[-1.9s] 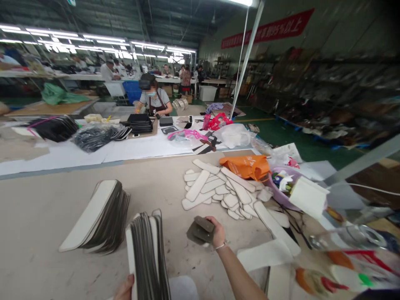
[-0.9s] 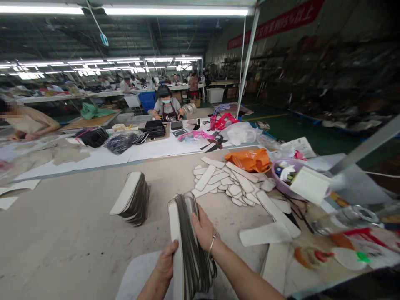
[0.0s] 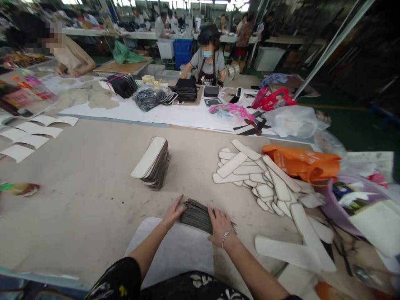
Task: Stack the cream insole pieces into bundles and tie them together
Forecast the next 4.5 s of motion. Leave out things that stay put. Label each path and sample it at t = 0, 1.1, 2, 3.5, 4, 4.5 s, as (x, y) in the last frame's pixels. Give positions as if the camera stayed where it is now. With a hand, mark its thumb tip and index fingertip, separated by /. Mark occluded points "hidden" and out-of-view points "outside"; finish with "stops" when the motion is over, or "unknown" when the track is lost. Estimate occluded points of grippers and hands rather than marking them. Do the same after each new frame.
thick stack of cream insole pieces: (197, 216) (208, 218) (201, 220) (181, 245) (182, 246) (181, 243)
left hand: (182, 205)/(181, 195) (196, 204)/(198, 199) (187, 222)/(203, 222) (161, 209)/(196, 221) unknown
right hand: (213, 237)/(209, 206) (226, 242)/(227, 214) (214, 248)/(218, 212) (202, 255)/(201, 224) (208, 249)/(222, 207) (209, 245)/(201, 241)

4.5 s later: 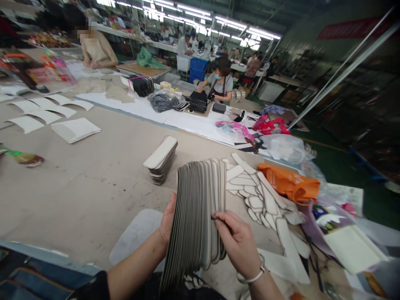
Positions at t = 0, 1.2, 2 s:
right hand: (219, 221)/(211, 219) (200, 223)/(206, 214) (203, 220)/(207, 207)

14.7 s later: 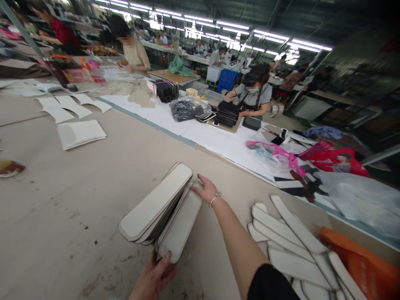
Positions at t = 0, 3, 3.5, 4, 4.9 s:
bunch of dark-backed cream insole pieces: hidden outside outside outside (271, 287)
right hand: (193, 187)/(197, 176) (293, 282)/(306, 264) outside outside (272, 285)/(289, 280)

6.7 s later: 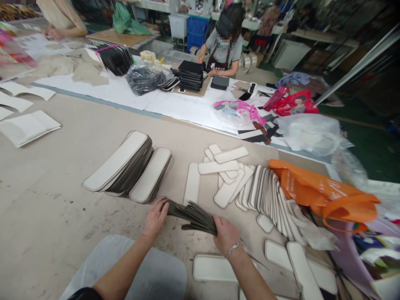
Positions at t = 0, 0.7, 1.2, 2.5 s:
bunch of dark-backed cream insole pieces: (195, 217) (199, 223) (207, 222) (202, 210)
left hand: (169, 204)/(170, 200) (165, 212)/(168, 205) (196, 217)/(198, 205) (204, 218)/(201, 206)
right hand: (217, 233)/(212, 217) (221, 235)/(214, 219) (218, 238)/(216, 216) (198, 225)/(205, 208)

